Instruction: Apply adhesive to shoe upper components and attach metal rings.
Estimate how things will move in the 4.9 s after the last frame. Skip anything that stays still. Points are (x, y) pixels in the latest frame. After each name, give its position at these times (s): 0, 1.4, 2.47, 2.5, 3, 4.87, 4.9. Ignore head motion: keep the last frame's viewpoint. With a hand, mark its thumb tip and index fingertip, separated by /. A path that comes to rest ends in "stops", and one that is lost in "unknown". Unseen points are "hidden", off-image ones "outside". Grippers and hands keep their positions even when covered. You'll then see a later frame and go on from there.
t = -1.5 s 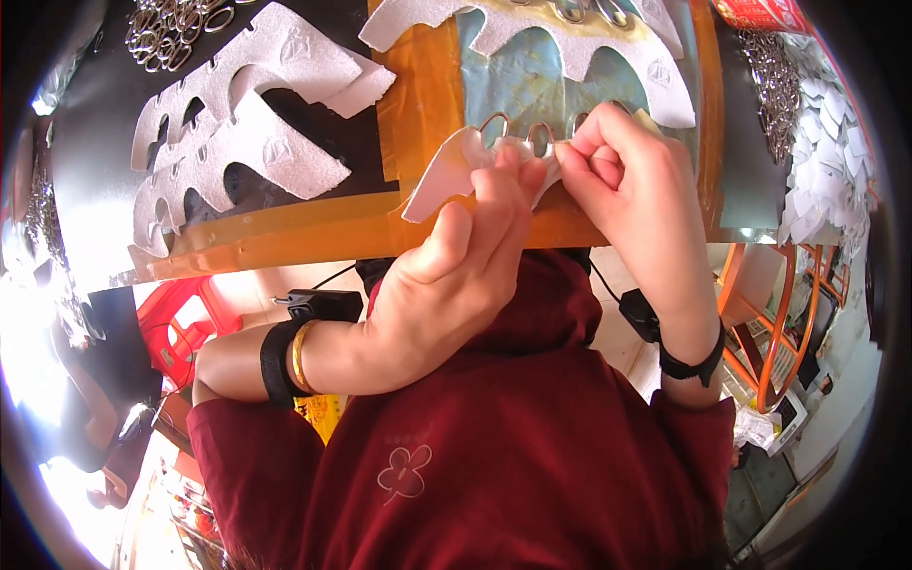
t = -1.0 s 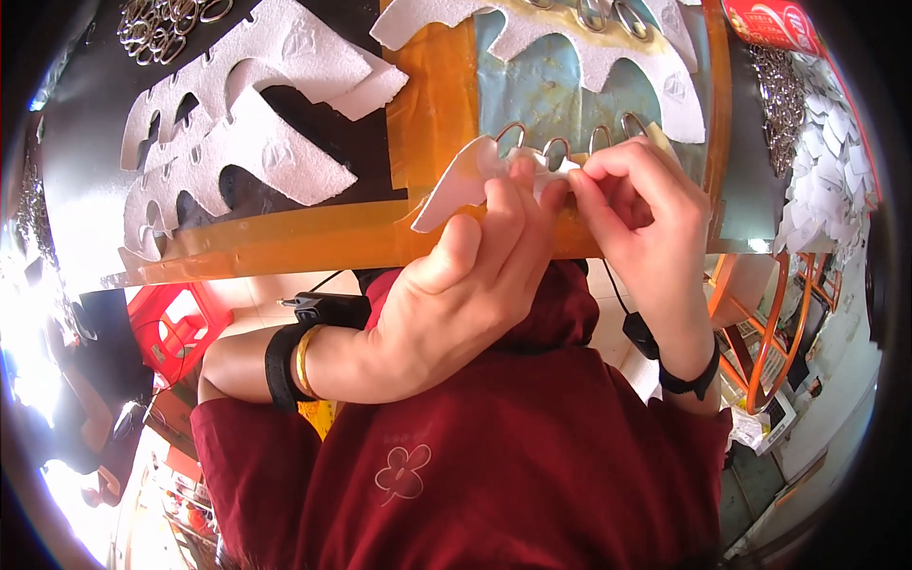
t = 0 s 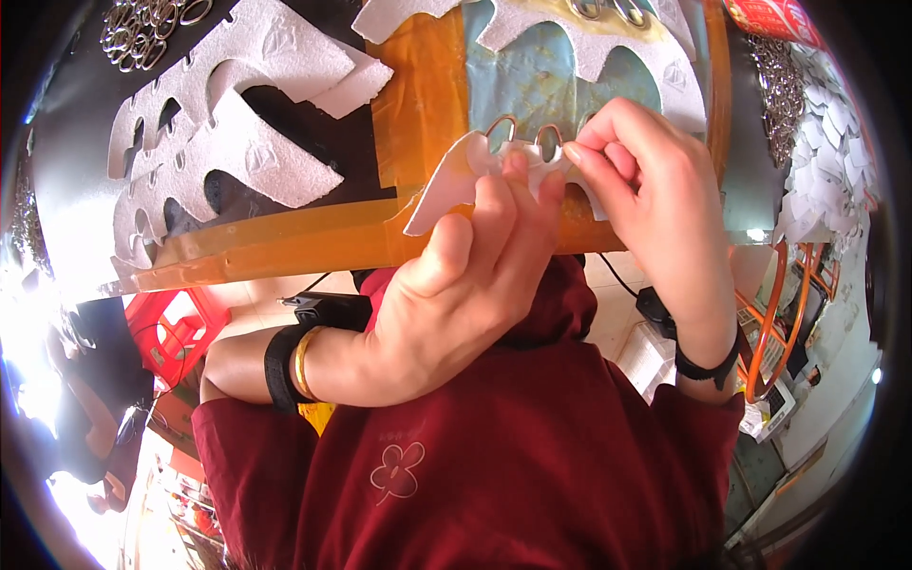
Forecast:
white scalloped shoe upper piece with metal rings: (556, 168) (536, 165) (550, 166) (549, 167) (548, 169) stops
left hand: (473, 246)/(541, 174) (497, 136)/(469, 120) (479, 195)/(530, 158) (474, 202)/(526, 160) (469, 214)/(530, 169) (462, 240)/(524, 184) (461, 244)/(523, 185)
right hand: (579, 146)/(603, 149) (577, 142)/(584, 137) (579, 167)/(584, 168) (582, 173)/(586, 175) (564, 161)/(580, 156) (575, 206)/(556, 157) (575, 205)/(556, 154)

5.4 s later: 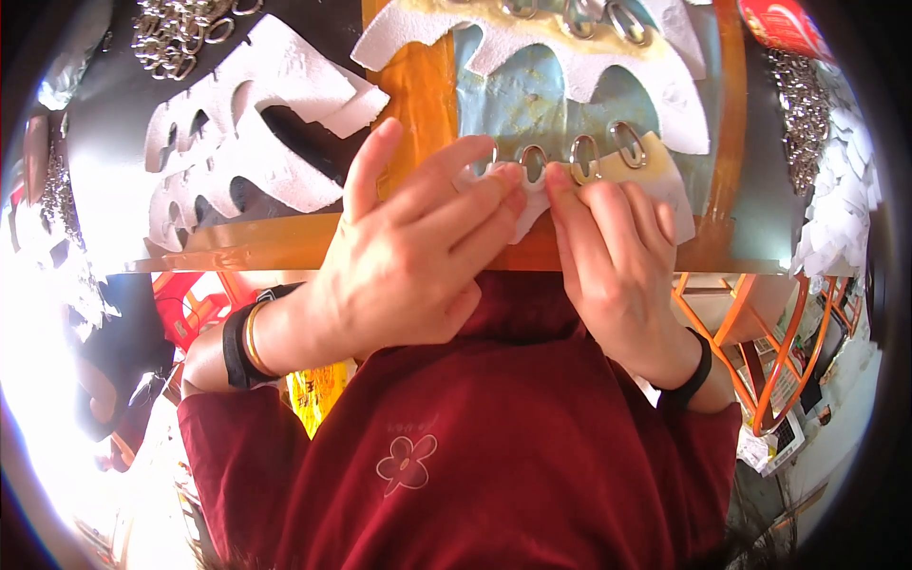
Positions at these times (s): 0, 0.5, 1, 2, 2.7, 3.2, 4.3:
white scalloped shoe upper piece with metal rings: (542, 194) (550, 175) (549, 175) (529, 180) (518, 193) (536, 217) (535, 231)
left hand: (450, 251)/(511, 197) (503, 189)/(512, 133) (498, 159)/(485, 128) (493, 189)/(502, 129) (505, 212)/(467, 172) (562, 203)/(523, 206) (538, 162)/(562, 132)
right hand: (568, 210)/(551, 167) (676, 185)/(676, 148) (673, 194)/(680, 156) (658, 101)/(653, 39) (613, 220)/(631, 150) (644, 251)/(677, 185) (583, 171)/(579, 150)

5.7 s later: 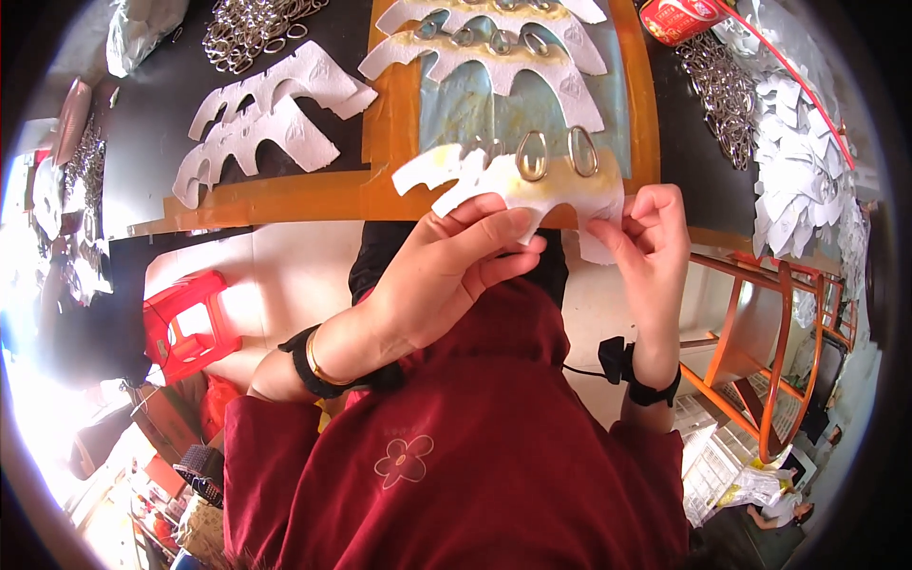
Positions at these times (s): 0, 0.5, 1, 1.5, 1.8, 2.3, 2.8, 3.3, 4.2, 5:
white scalloped shoe upper piece with metal rings: (507, 174) (498, 138) (486, 121) (488, 136) (493, 163) (510, 175) (516, 177) (510, 175) (511, 180) (496, 176)
left hand: (508, 214)/(521, 210) (492, 160)/(514, 158) (511, 157)/(521, 131) (520, 168)/(515, 122) (487, 280)/(492, 251) (519, 184)/(508, 131) (521, 182)/(513, 135) (509, 172)/(503, 131) (502, 173)/(509, 131) (481, 154)/(491, 141)
right hand: (591, 217)/(631, 210) (581, 204)/(614, 197) (650, 139)/(663, 132) (551, 134)/(552, 116) (531, 152)/(530, 143) (533, 166)/(532, 151) (535, 164)/(536, 153) (532, 192)/(548, 180) (529, 207)/(527, 191) (512, 207)/(508, 183)

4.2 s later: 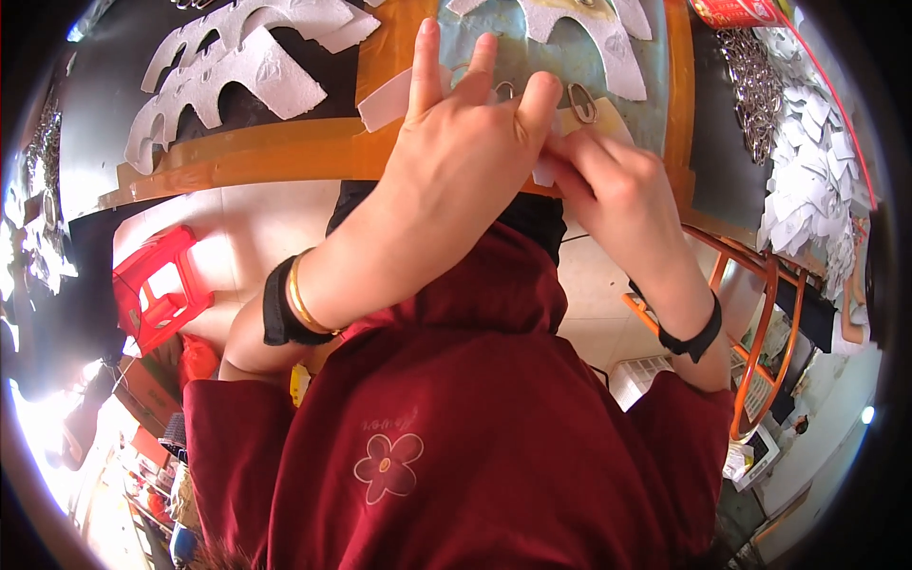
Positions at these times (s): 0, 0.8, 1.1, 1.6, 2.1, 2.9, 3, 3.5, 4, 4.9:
white scalloped shoe upper piece with metal rings: (533, 140) (516, 133) (518, 133) (503, 129) (506, 135) (514, 135) (515, 136) (518, 138) (519, 131) (527, 133)
left hand: (524, 131)/(539, 84) (501, 107)/(516, 93) (508, 116)/(528, 106) (460, 117)/(493, 117) (453, 142)/(501, 130) (493, 131)/(513, 111) (496, 129)/(516, 111) (475, 138)/(515, 123) (452, 178)/(521, 142) (505, 190)/(512, 157)
right hand: (549, 172)/(551, 155) (530, 169)/(528, 142) (526, 191)/(519, 135) (534, 193)/(524, 141) (530, 177)/(533, 151) (544, 158)/(554, 155) (542, 152)/(557, 151) (540, 156)/(554, 163) (547, 163)/(543, 142) (553, 128)/(574, 133)

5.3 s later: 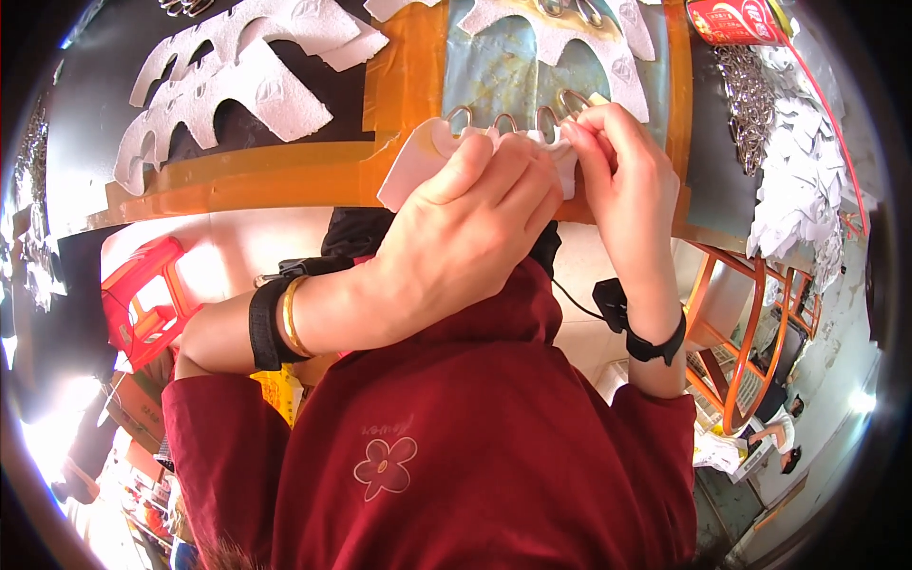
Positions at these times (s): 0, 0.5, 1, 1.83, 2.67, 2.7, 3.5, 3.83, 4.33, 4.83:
left hand: (493, 207)/(536, 162) (487, 209)/(545, 157) (503, 215)/(521, 197) (520, 143)/(509, 126) (508, 139)/(501, 127) (507, 139)/(502, 127) (493, 210)/(540, 164) (489, 210)/(538, 173) (488, 203)/(542, 164) (479, 191)/(528, 157)
right hand: (572, 122)/(585, 130) (563, 129)/(581, 137) (560, 139)/(586, 152) (552, 144)/(577, 151) (563, 141)/(579, 145) (566, 141)/(581, 145) (568, 148)/(586, 143) (567, 162)/(578, 156) (591, 158)/(601, 149) (563, 178)/(569, 173)

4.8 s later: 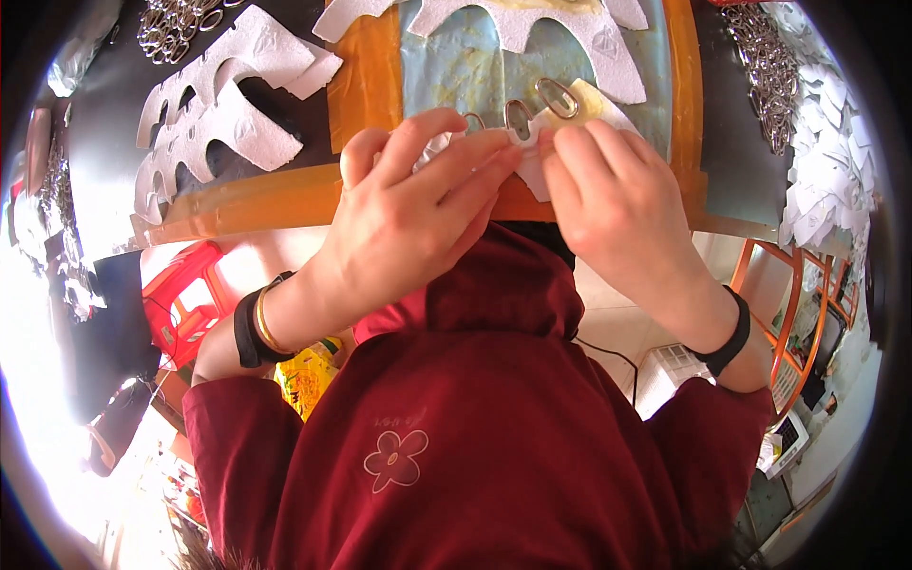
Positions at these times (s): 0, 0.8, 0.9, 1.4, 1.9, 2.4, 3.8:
left hand: (467, 193)/(511, 156) (473, 217)/(510, 167) (474, 215)/(512, 167) (490, 216)/(511, 165) (472, 220)/(477, 184) (451, 138)/(435, 124) (435, 102)/(446, 92)
right hand: (557, 173)/(562, 167) (566, 199)/(543, 166) (565, 198)/(543, 165) (589, 152)/(561, 119) (566, 164)/(543, 118) (504, 180)/(488, 148) (598, 181)/(614, 110)

